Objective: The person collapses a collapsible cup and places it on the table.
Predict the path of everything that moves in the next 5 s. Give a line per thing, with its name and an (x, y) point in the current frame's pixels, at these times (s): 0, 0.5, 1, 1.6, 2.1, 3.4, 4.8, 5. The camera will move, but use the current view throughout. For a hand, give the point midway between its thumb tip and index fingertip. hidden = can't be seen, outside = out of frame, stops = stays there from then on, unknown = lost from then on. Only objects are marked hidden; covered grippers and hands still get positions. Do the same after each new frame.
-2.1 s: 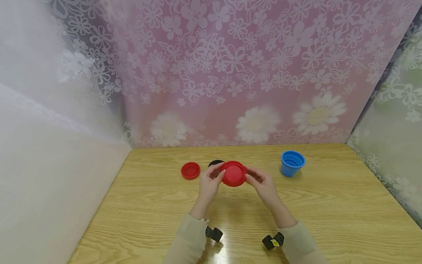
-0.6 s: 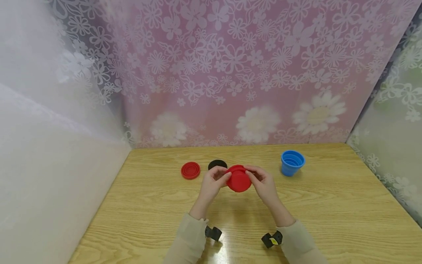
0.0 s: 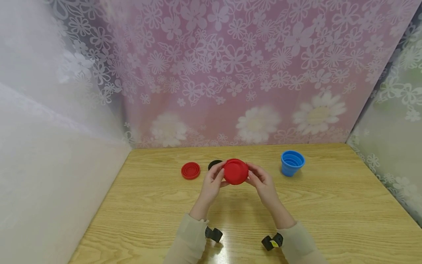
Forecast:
red collapsible cup: (235, 172) (234, 170) (236, 173) (236, 174) (234, 171) (239, 178) stops

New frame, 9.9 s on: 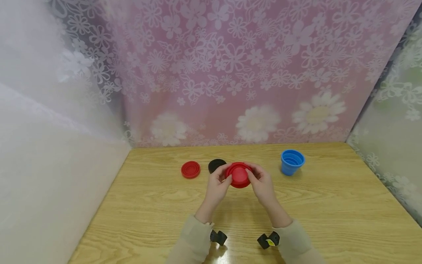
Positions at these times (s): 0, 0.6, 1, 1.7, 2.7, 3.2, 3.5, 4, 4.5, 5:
red collapsible cup: (239, 175) (233, 169) (233, 168) (238, 174) (234, 168) (236, 173) (235, 170) (237, 176) (236, 180) (235, 181)
left hand: (237, 170) (230, 163) (229, 163) (231, 170) (228, 164) (230, 168) (228, 163) (233, 167) (236, 170) (237, 171)

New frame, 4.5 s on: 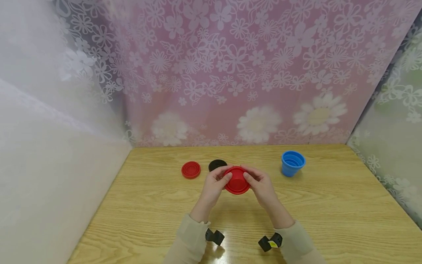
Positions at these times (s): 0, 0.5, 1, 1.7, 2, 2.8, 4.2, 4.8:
red collapsible cup: (237, 180) (236, 182) (235, 182) (236, 182) (236, 181) (235, 173) stops

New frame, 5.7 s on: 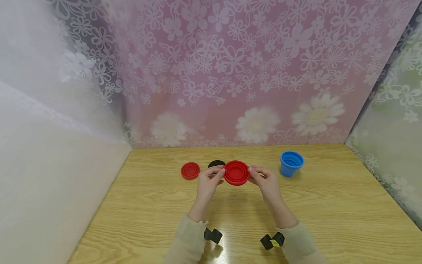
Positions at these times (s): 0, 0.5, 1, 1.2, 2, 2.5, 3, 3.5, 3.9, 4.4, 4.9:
red collapsible cup: (236, 173) (237, 171) (240, 166) stops
left hand: (230, 170) (229, 168) (234, 164) (236, 162) (238, 167) (239, 167) (241, 164) (258, 163) (270, 166) (282, 166) (289, 165)
right hand: (252, 169) (254, 168) (254, 163) (254, 160) (256, 165) (255, 167) (259, 166) (277, 170) (293, 173) (306, 169) (305, 164)

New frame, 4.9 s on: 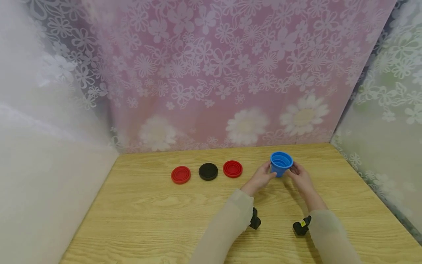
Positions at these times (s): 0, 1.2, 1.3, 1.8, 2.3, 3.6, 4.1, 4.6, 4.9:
blue collapsible cup: (281, 164) (261, 166) (258, 166) (245, 171) (236, 175) (233, 181) stops
left hand: (279, 165) (258, 164) (254, 164) (240, 168) (231, 169) stops
right hand: (293, 164) (272, 166) (270, 167) (257, 168) (250, 169) (245, 171) stops

